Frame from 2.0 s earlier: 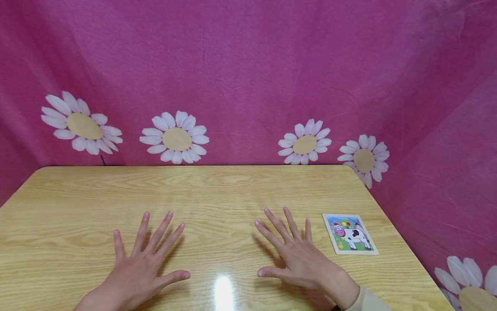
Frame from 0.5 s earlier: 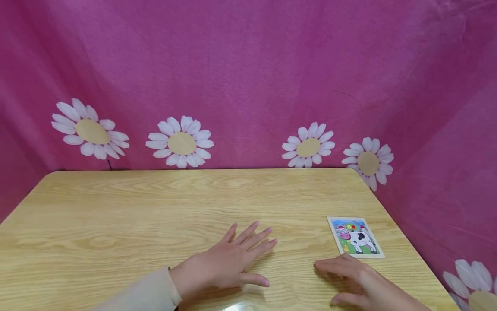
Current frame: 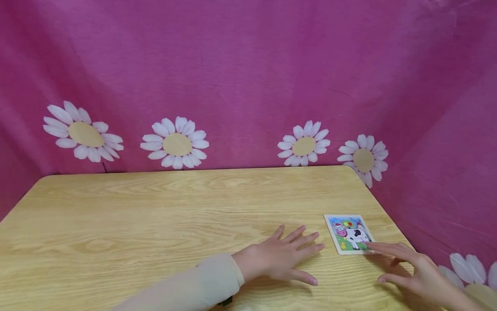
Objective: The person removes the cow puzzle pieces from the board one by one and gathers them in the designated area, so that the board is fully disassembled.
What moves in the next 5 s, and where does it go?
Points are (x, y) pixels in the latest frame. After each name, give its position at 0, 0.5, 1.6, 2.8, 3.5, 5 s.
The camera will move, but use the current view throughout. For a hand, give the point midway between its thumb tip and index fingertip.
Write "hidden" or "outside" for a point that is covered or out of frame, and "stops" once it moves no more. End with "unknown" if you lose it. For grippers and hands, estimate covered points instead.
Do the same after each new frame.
wooden cow puzzle board: (350, 234) (351, 235) (346, 235) (310, 236) (287, 236) (244, 241)
left hand: (322, 258) (343, 263) (333, 265) unknown
right hand: (370, 258) (370, 238) (360, 236) (325, 238) (303, 237) (261, 242)

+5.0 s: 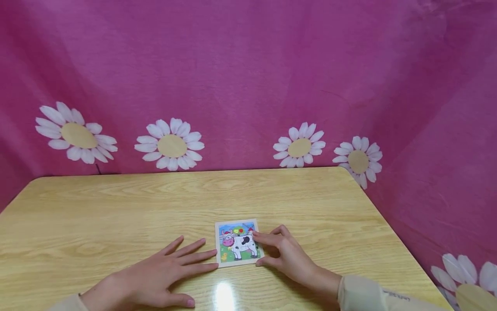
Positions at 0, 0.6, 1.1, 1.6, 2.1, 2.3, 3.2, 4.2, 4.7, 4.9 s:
blue corner piece with red hat: (225, 231) (225, 231) (225, 231) (225, 231) (225, 230) (225, 230) (225, 229) (231, 224) (262, 222) (269, 224)
left hand: (214, 277) (215, 276) (241, 271) (252, 266) (251, 267) unknown
right hand: (256, 244) (257, 241) (253, 226) (233, 220) (228, 222) (226, 222) (226, 220) (234, 214) (262, 212) (269, 214)

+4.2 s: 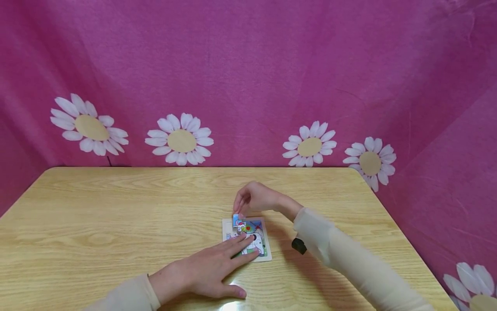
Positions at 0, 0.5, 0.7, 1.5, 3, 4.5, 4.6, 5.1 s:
blue corner piece with red hat: (238, 221) (270, 221) (277, 223) (286, 224) stops
right hand: (241, 212) (270, 211) (277, 213) (286, 214) (248, 217) stops

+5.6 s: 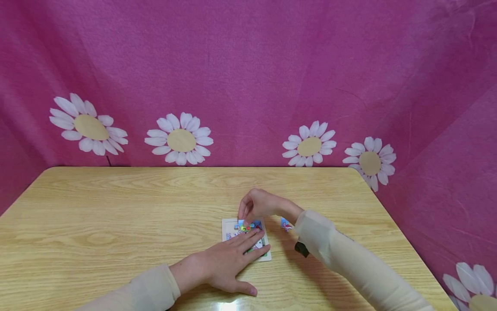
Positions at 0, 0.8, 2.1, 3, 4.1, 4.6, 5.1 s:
blue edge piece with balloons: (244, 225) (272, 223) (317, 224) stops
right hand: (246, 218) (273, 216) (316, 219) (290, 214) (260, 217) stops

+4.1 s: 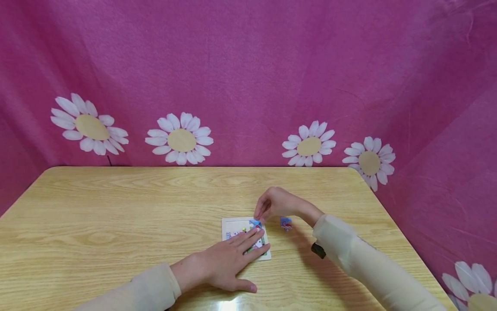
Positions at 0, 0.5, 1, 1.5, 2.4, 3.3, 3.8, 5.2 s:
blue corner piece with pink house: (256, 224) (256, 224) (257, 224) (257, 223) (291, 220) (342, 226) (346, 227) (346, 227)
right hand: (260, 217) (260, 216) (260, 215) (260, 215) (294, 211) (341, 217) (344, 217) (254, 225)

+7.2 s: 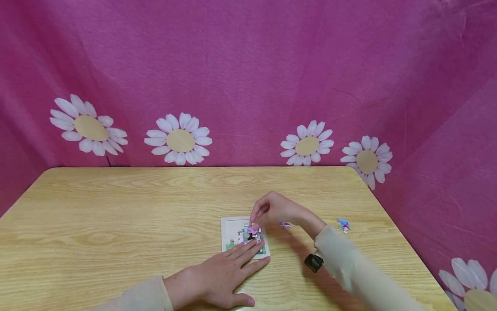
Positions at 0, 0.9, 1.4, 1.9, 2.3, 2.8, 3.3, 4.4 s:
pink cow face puzzle piece: (253, 231) (291, 245) stops
right hand: (256, 222) (292, 235) (292, 235) (271, 226) (250, 222) (246, 222) (247, 220) (255, 216)

